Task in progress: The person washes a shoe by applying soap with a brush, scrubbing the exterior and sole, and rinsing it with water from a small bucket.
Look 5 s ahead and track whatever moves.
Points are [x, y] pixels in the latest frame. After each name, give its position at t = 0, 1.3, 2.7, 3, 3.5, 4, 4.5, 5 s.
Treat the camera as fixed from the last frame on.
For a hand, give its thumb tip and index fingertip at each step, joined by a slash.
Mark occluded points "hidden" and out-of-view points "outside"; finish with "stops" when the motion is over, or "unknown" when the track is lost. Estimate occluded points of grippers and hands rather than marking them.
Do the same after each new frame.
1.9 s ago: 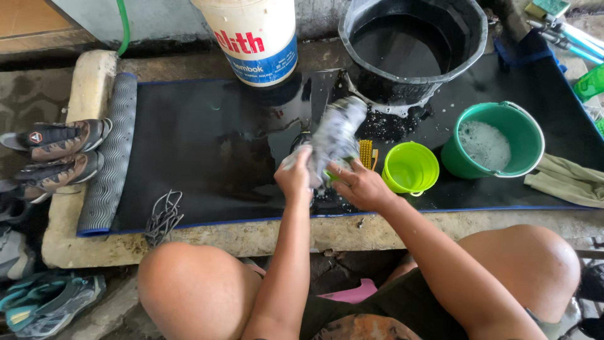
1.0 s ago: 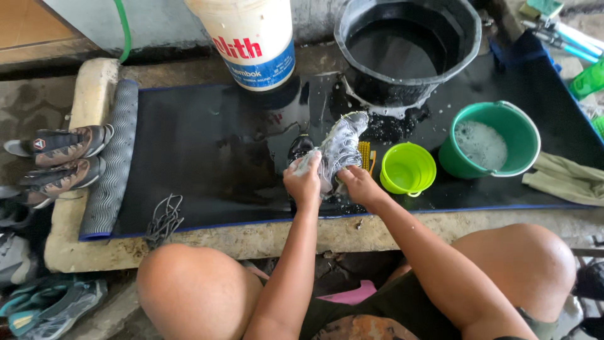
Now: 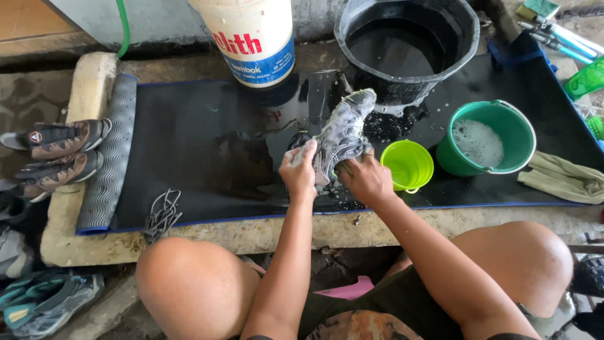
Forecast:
soapy grey sneaker with green sole: [342, 137] [317, 132] [330, 117] [349, 139] [319, 134] [311, 141] [330, 145] [343, 150]
left hand: [318, 143]/[308, 149] [294, 139]/[279, 139] [303, 125]/[316, 128] [334, 129]/[343, 141] [327, 124]/[313, 124] [330, 133]/[300, 126] [350, 138]/[325, 132] [354, 169]/[327, 137]
right hand: [339, 172]/[347, 166] [334, 151]/[336, 131] [352, 94]/[329, 114] [360, 114]/[355, 136] [326, 134]/[332, 142] [353, 135]/[355, 118] [351, 122]/[340, 140] [355, 100]/[357, 110]

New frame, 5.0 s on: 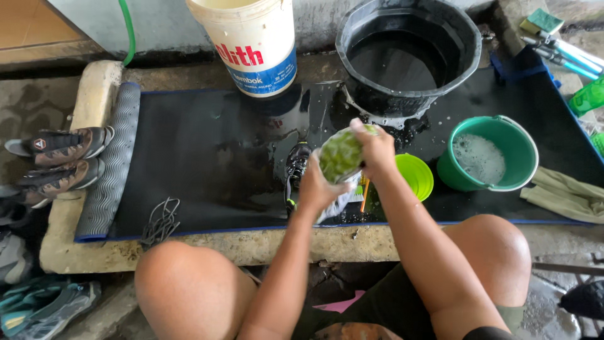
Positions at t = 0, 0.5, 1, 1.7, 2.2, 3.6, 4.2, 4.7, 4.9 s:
soapy grey sneaker with green sole: [339, 168] [315, 168] [293, 155] [309, 154] [314, 152] [321, 164] [319, 168] [319, 162] [325, 158]
green scrub brush with white bristles: [357, 193] [342, 193] [339, 123] [339, 121] [355, 116] [332, 159] [337, 139] [327, 152] [356, 127]
left hand: [350, 188]/[323, 154] [324, 191]/[297, 177] [295, 162]/[284, 157] [313, 176]/[304, 168] [320, 175]/[301, 164] [312, 189]/[306, 165] stops
right hand: [350, 118]/[352, 128] [346, 180]/[343, 168] [324, 138]/[336, 116] [335, 140]/[334, 118] [341, 134]/[342, 111] [329, 165]/[325, 142] [329, 154]/[328, 129] [321, 162]/[317, 138] [338, 146]/[339, 122]

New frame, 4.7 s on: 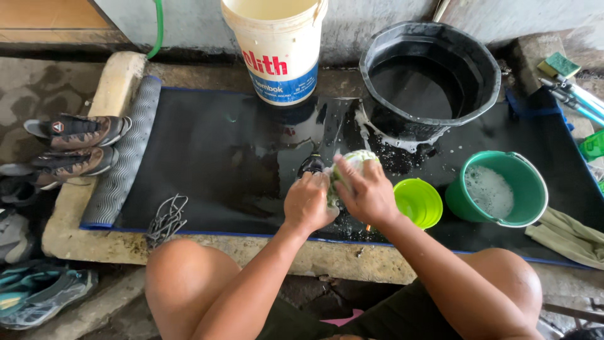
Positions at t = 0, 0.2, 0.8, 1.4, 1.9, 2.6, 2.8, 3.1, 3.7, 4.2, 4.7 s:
soapy grey sneaker with green sole: [340, 179] [346, 177] [337, 175] [336, 176] [337, 172] [335, 173] [334, 184] [335, 172] [347, 190] [336, 174] [326, 186]
green scrub brush with white bristles: [347, 170] [378, 149] [349, 171] [363, 162] [350, 176] [348, 176] [347, 170] [345, 180] [375, 152] [394, 157] [358, 172]
left hand: [331, 203]/[326, 177] [330, 207]/[325, 177] [323, 203]/[320, 174] [323, 204]/[320, 171] [321, 201]/[315, 169] [323, 203]/[315, 170] [331, 207]/[327, 186] [323, 198]/[320, 176] [332, 211]/[330, 189] [320, 206]/[315, 166] [336, 202]/[310, 157]
right hand: [342, 180]/[341, 156] [359, 166]/[364, 142] [343, 183]/[346, 158] [346, 179]/[351, 155] [342, 186]/[348, 161] [346, 185]/[349, 161] [342, 177]/[344, 152] [342, 192]/[339, 167] [363, 164]/[371, 139] [393, 147]/[400, 132] [343, 182]/[357, 148]

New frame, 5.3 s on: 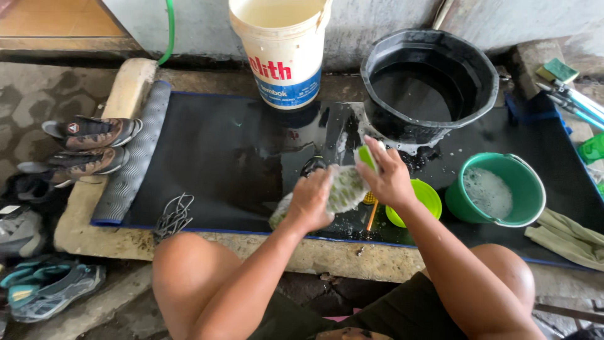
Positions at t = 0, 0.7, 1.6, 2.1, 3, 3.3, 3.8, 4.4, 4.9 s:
soapy grey sneaker with green sole: [328, 194] [322, 180] [320, 184] [325, 193] [319, 174] [314, 168] [305, 159] [316, 159] [319, 161]
green scrub brush with white bristles: [366, 158] [354, 178] [352, 173] [357, 165] [343, 161] [362, 156] [347, 161] [362, 185] [358, 176]
left hand: [324, 207]/[332, 169] [324, 199]/[309, 151] [323, 202]/[314, 162] [327, 205]/[330, 166] [336, 186]/[309, 152] [322, 180]/[285, 151] [323, 162]/[280, 150] [323, 169]/[284, 131] [326, 166]/[297, 139]
right hand: [359, 168]/[365, 142] [345, 174]/[357, 148] [343, 189]/[347, 158] [349, 179]/[349, 151] [341, 173]/[346, 145] [350, 167]/[356, 143] [337, 177]/[341, 153] [365, 160]/[362, 167] [348, 175]/[366, 160]

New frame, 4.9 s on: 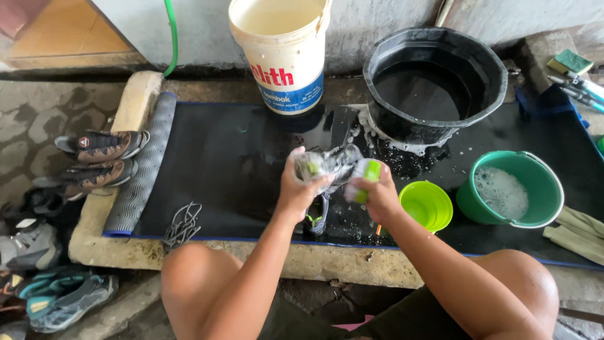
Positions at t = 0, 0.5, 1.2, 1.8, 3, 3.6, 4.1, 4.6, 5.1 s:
soapy grey sneaker with green sole: [324, 168] [324, 183] [326, 188] [339, 198] [340, 200] [325, 179] [343, 199] [340, 193] [338, 190]
green scrub brush with white bristles: [364, 181] [348, 170] [339, 172] [359, 170] [378, 188] [384, 177] [391, 164] [374, 163] [349, 188]
left hand: [330, 174]/[301, 147] [331, 206]/[320, 160] [340, 204]/[330, 163] [336, 216]/[336, 171] [329, 211]/[329, 167] [268, 182]/[296, 156] [324, 221]/[329, 184] [343, 230]/[336, 184] [341, 228]/[333, 184]
right hand: [354, 181]/[372, 164] [346, 187]/[344, 158] [346, 191]/[339, 167] [358, 187]/[347, 174] [373, 180]/[368, 168] [381, 170]/[378, 162] [373, 171]/[380, 142] [363, 171]/[368, 151] [345, 189]/[350, 169]

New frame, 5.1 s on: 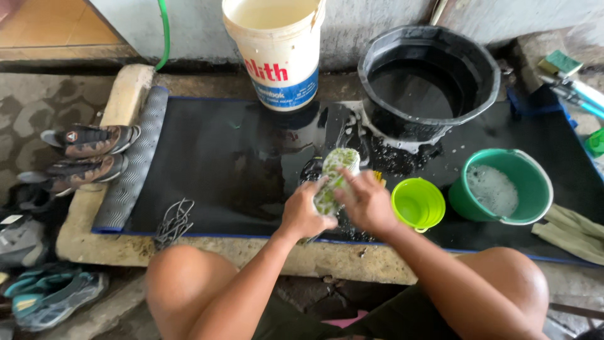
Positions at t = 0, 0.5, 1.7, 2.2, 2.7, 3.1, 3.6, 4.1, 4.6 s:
soapy grey sneaker with green sole: [332, 186] [341, 189] [344, 192] [343, 192] [340, 201] [354, 180] [338, 188] [341, 191] [331, 186]
green scrub brush with white bristles: [343, 184] [371, 161] [364, 167] [370, 164] [350, 179] [396, 159] [364, 174] [358, 164] [346, 185]
left hand: [335, 224]/[328, 180] [341, 228]/[332, 184] [333, 227]/[336, 207] [333, 226]/[336, 207] [332, 228]/[336, 208] [335, 223]/[340, 180] [362, 200]/[330, 163] [339, 209]/[331, 172] [343, 202]/[329, 176]
right hand: [339, 185]/[344, 165] [363, 161]/[366, 146] [358, 162]/[365, 154] [359, 160]/[366, 156] [342, 174]/[347, 163] [405, 141]/[393, 140] [364, 162]/[367, 142] [351, 168]/[355, 145] [338, 191]/[345, 167]

